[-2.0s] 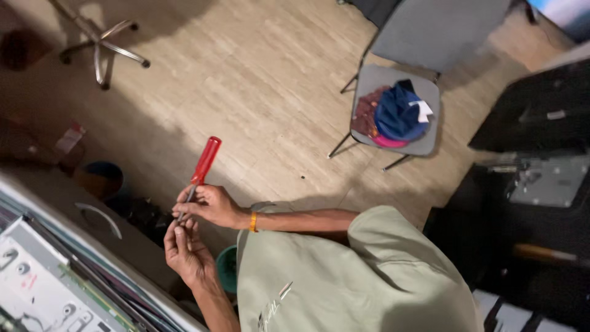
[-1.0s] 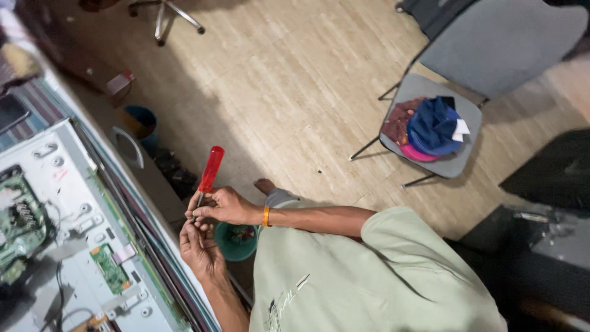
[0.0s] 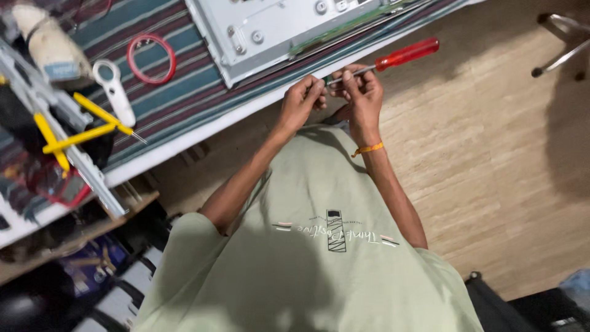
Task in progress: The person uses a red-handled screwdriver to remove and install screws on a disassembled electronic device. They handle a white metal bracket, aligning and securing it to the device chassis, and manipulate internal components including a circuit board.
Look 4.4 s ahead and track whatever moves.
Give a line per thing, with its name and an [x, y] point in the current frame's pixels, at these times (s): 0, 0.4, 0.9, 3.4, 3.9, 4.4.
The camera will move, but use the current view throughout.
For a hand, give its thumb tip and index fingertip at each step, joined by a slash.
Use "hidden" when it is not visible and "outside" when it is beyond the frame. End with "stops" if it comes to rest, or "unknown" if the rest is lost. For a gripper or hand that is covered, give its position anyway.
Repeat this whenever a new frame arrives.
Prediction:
red-handled screwdriver: [383, 64] [315, 44] [234, 66] hidden hidden hidden
left hand: [320, 84]/[321, 93] [235, 85]/[234, 82] [188, 91]/[176, 83] outside outside outside
right hand: [348, 74]/[347, 71] [302, 77]/[304, 76] [244, 98]/[250, 95] unknown

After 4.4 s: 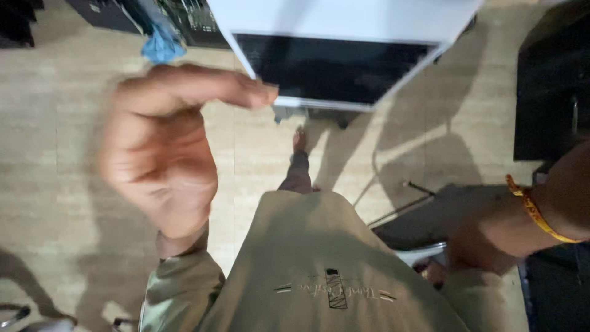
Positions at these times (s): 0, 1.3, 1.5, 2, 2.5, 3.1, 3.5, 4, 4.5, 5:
long white metal bracket: hidden hidden hidden hidden [530, 268] outside outside outside outside outside
left hand: [179, 168]/[194, 83] [347, 72]/[358, 58] [361, 100]/[371, 89] [385, 200]/[392, 193] [361, 294]/[367, 288] outside outside outside outside outside

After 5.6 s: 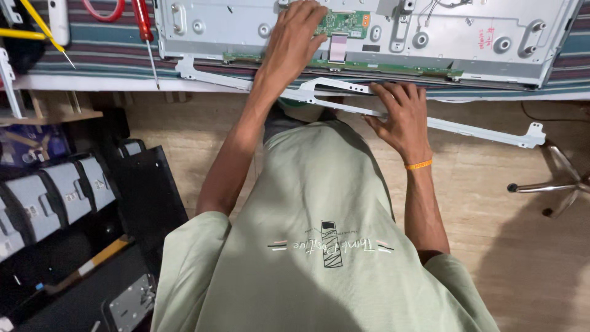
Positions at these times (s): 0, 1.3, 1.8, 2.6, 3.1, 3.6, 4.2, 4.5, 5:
long white metal bracket: [355, 105] [348, 109] [348, 107] [350, 111] [350, 116] [351, 114] [348, 121] [352, 109] [353, 77]
long green circuit board strip with ribbon cable: [341, 66] [341, 66] [341, 66] [343, 56] [348, 67] [350, 69] [346, 78] [346, 73] [347, 70]
left hand: [323, 37]/[323, 10] [334, 43]/[344, 29] [337, 39]/[340, 33] [343, 56]/[334, 37] [347, 47]/[338, 40] [347, 48]/[342, 33] [337, 87]/[337, 68] [332, 67]/[331, 56] [330, 76]/[327, 39]
right hand: [366, 120]/[372, 87] [355, 119]/[360, 87] [355, 119]/[361, 86] [362, 124]/[366, 91] [359, 127]/[364, 95] [360, 126]/[363, 94] [360, 131]/[365, 99] [372, 119]/[375, 91] [374, 89]/[374, 55]

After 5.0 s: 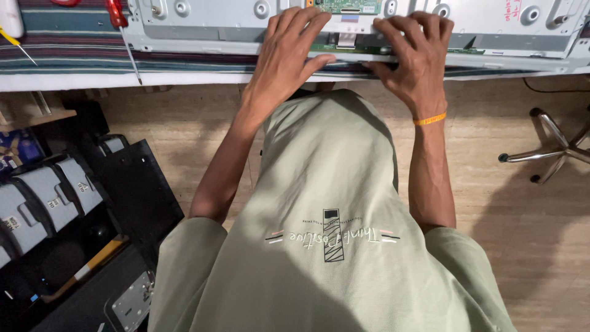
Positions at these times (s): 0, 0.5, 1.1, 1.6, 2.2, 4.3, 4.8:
long white metal bracket: [358, 56] [357, 36] [352, 54] [338, 47] [329, 31] [363, 33] [364, 30]
left hand: [333, 57]/[327, 14] [345, 42]/[332, 12] [338, 69]/[333, 41] [278, 58]/[275, 28] [275, 41]/[276, 12] unknown
right hand: [379, 69]/[380, 30] [373, 53]/[383, 11] [366, 70]/[373, 33] [365, 73]/[375, 30] [366, 59]/[374, 15] [582, 51]/outside outside

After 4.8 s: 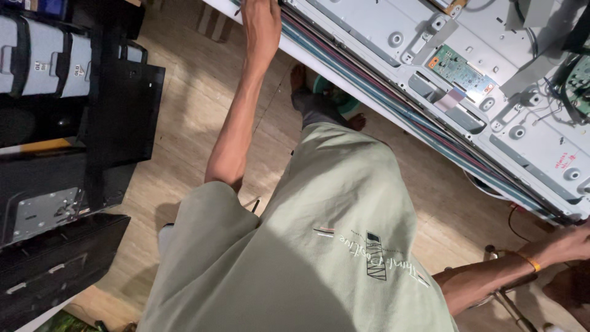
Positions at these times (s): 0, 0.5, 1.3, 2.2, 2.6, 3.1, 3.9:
long white metal bracket: [441, 111] [445, 116] [303, 31] stops
flat-screen TV metal chassis: [479, 69] [477, 57] [316, 29] stops
right hand: [581, 224]/[582, 226] outside [580, 238]/[574, 234] [307, 147]/[314, 140] [306, 134]/[319, 129] [321, 140]/[313, 126] [313, 123]/[309, 113]

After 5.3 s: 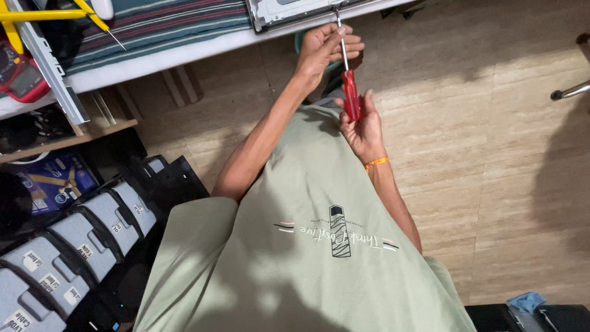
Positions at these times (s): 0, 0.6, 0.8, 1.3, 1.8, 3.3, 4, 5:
red-handled screwdriver: [348, 72] [350, 71] [351, 69] [347, 67] [381, 88] [440, 40] [448, 38] [439, 40]
left hand: [344, 29]/[349, 32] [348, 31]/[347, 36] [344, 29]/[349, 32] [338, 22]/[346, 19] [333, 15]/[349, 17] outside outside outside
right hand: [367, 90]/[350, 83] [365, 95]/[359, 86] [363, 88]/[351, 81] [363, 88]/[352, 81] [394, 109]/[390, 97] [454, 56]/[429, 50] [443, 63]/[458, 34] [450, 69]/[443, 53]

